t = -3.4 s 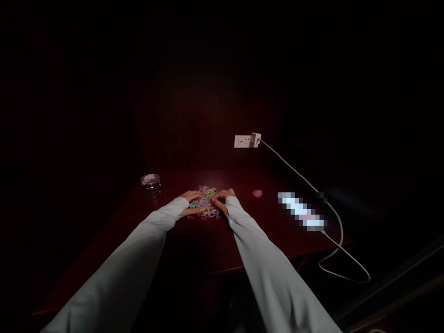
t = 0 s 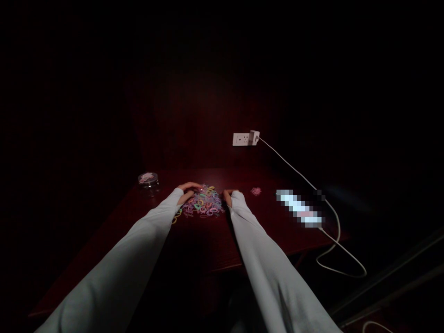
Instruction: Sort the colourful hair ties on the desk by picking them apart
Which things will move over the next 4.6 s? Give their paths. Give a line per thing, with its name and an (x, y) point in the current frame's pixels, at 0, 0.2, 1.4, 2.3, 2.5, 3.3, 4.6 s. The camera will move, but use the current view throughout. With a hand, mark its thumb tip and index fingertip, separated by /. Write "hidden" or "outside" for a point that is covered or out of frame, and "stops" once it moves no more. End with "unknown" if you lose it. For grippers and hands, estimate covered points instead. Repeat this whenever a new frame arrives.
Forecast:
left hand: (194, 192)/(201, 189) (194, 187)/(198, 185) (195, 193)/(190, 197) (196, 189)/(187, 198) (200, 188)/(191, 197) (206, 192)/(202, 199) (201, 194)/(197, 203)

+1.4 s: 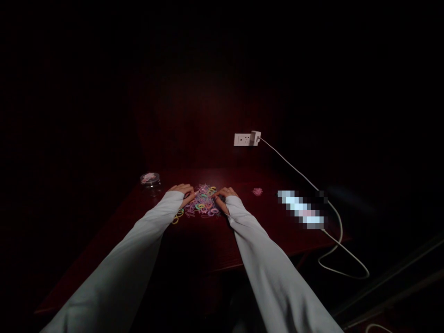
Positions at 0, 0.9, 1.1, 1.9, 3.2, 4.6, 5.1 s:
left hand: (197, 193)/(191, 197) (198, 189)/(189, 198) (201, 189)/(193, 197) (207, 193)/(203, 199) (202, 194)/(198, 203) (192, 184)/(193, 193) (178, 175)/(186, 184)
right hand: (214, 197)/(212, 197) (213, 197)/(212, 197) (213, 195)/(211, 195) (204, 200)/(204, 198) (269, 183)/(264, 186) (275, 181)/(263, 182) (214, 189)/(213, 197)

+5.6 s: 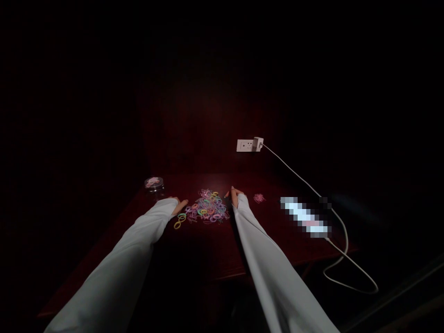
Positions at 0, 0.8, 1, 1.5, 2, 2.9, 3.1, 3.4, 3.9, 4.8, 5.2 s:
left hand: (187, 199)/(176, 216) (197, 192)/(197, 192) (202, 188)/(200, 188) (195, 180)/(205, 187) (199, 191)/(201, 196) (198, 198)/(202, 200) (202, 207)/(204, 201) (201, 207)/(203, 201) (200, 202)/(201, 198) (197, 196)/(198, 193) (196, 193)/(197, 193)
right hand: (231, 183)/(224, 197) (218, 193)/(216, 193) (214, 190)/(211, 192) (224, 180)/(206, 189) (223, 180)/(210, 191) (216, 193)/(212, 205) (220, 190)/(214, 201) (219, 191)/(214, 199) (213, 198)/(211, 200) (222, 192)/(218, 197) (231, 190)/(226, 196)

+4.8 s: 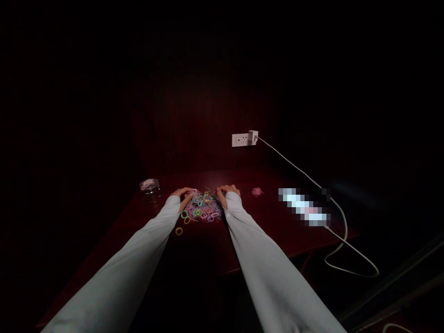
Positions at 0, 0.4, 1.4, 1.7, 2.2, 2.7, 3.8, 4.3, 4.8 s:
left hand: (193, 194)/(194, 191) (192, 191)/(192, 191) (190, 190)/(193, 186) (185, 192)/(190, 189) (184, 193)/(191, 195) (199, 202)/(206, 197) (188, 189)/(192, 197) stops
right hand: (218, 188)/(215, 194) (227, 186)/(223, 191) (219, 192)/(217, 195) (214, 195)/(211, 192) (209, 200)/(206, 199) (218, 182)/(212, 189) (217, 178)/(205, 190) (223, 173)/(200, 187) (207, 190)/(205, 191)

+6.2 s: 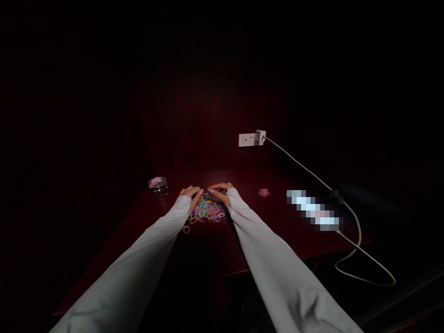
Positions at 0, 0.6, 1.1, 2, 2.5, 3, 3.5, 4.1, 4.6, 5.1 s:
pink hair tie: (206, 191) (205, 194) (242, 182) hidden hidden hidden hidden hidden hidden hidden
left hand: (201, 190)/(201, 199) (203, 192)/(202, 200) (197, 189)/(199, 198) (190, 184)/(196, 192) (192, 184)/(199, 191) (201, 191)/(208, 195) (204, 210)/(209, 198) (205, 204)/(207, 194) (199, 199)/(202, 198) (202, 204)/(207, 199)
right hand: (208, 189)/(208, 189) (205, 195)/(206, 195) (243, 180)/(243, 182) (221, 181)/(217, 182) (211, 176)/(198, 189) (224, 177)/(217, 191) (218, 209)/(219, 200) (204, 212)/(204, 196) (214, 192)/(214, 199) (214, 200)/(215, 200)

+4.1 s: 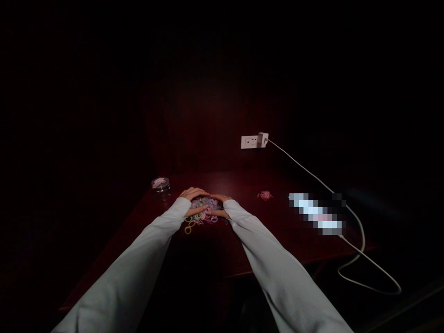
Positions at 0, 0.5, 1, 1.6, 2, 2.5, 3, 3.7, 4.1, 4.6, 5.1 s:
left hand: (206, 205)/(209, 196) (201, 201)/(204, 200) (204, 206)/(209, 200) (196, 199)/(199, 200) (197, 197)/(198, 201) (203, 206)/(206, 201) (202, 201)/(205, 200) stops
right hand: (206, 213)/(206, 198) (216, 194)/(216, 200) (216, 201)/(216, 202) (217, 200)/(214, 201) (213, 205)/(211, 202) (215, 207)/(214, 202) (217, 195)/(217, 195) (216, 194)/(214, 193) (215, 197)/(213, 197) (211, 210)/(210, 203) (215, 201)/(214, 200)

